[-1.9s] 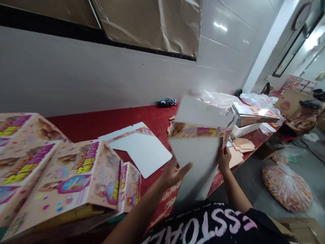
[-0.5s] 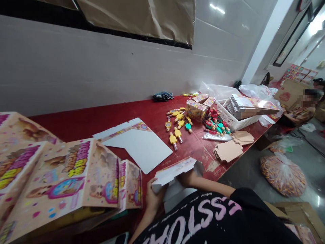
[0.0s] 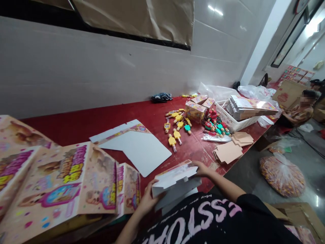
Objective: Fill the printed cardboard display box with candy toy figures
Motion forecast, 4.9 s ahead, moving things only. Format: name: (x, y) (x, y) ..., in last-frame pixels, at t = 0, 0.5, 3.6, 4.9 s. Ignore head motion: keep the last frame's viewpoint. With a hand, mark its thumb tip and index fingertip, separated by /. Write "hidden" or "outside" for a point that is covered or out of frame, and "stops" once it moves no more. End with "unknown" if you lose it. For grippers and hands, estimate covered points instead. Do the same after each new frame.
printed cardboard display box: (176, 184) (171, 184) (197, 134) (197, 128)
brown cardboard insert: (243, 138) (243, 138) (244, 131) (204, 155)
left hand: (164, 190)/(158, 181) (160, 192)/(156, 183) (204, 150)/(199, 150) unknown
right hand: (193, 174)/(190, 164) (191, 184)/(183, 170) (241, 128)/(240, 130) (213, 146)/(211, 133)

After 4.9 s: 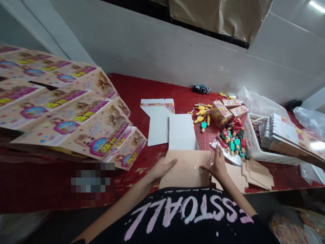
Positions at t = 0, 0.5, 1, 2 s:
brown cardboard insert: (186, 169) (187, 171) (190, 172) (187, 179)
right hand: (200, 166)/(209, 149) (193, 176)/(190, 165) (190, 177)/(191, 174) (197, 187)/(190, 180)

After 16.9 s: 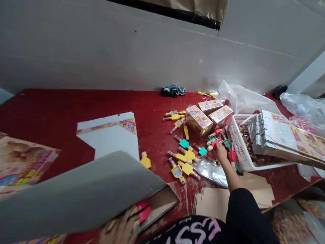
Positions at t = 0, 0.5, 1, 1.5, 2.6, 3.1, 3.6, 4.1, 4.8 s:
printed cardboard display box: hidden (92, 210) (78, 225) (92, 210) (76, 223) (86, 221) stops
red candy toy figure: (215, 144) outside outside outside outside outside stops
red candy toy figure: hidden hidden hidden (206, 169) hidden (202, 229) outside outside outside
red candy toy figure: hidden (139, 221) (138, 221) (138, 222) hidden (132, 232) stops
red candy toy figure: hidden (135, 211) (135, 213) (136, 214) hidden (129, 221) stops
right hand: (215, 149)/(215, 144) (169, 230)/(165, 221) unknown

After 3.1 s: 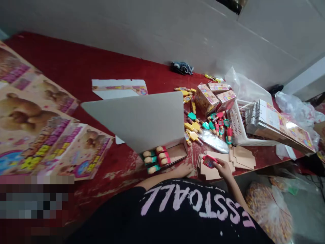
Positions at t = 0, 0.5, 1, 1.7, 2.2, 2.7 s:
red candy toy figure: (209, 162) (206, 171) (198, 185) (199, 176) (193, 183) (191, 169)
left hand: (190, 169)/(192, 169) (195, 176)/(194, 175) (186, 200)/(188, 194) (183, 188)/(187, 179) (182, 199)/(181, 194) (177, 190)/(176, 183)
right hand: (213, 161)/(212, 159) (213, 179)/(210, 167) (205, 195)/(200, 184) (204, 187)/(200, 172) (196, 190)/(197, 186) (193, 180)/(194, 170)

